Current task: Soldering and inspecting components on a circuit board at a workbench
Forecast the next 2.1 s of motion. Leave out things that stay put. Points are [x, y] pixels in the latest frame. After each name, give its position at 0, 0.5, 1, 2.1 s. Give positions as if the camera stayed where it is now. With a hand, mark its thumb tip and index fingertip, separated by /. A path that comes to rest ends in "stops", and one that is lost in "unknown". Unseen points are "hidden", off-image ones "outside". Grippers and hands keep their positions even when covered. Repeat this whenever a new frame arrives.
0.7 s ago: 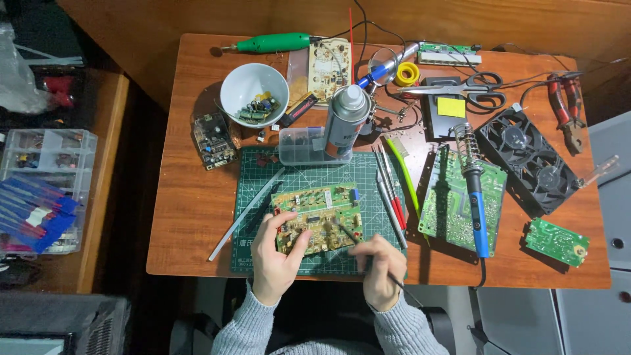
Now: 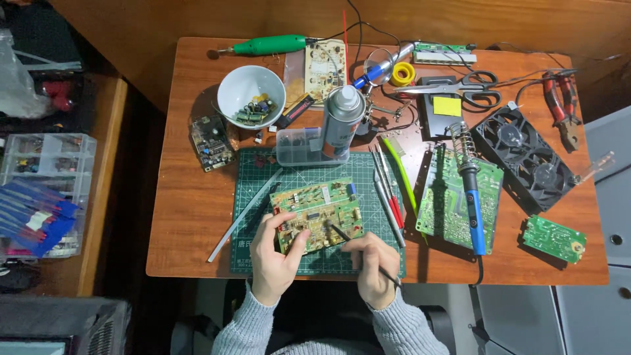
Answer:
left hand: [305, 231]/[293, 215] [300, 229]/[291, 216] [295, 228]/[292, 216] [289, 229]/[292, 217]

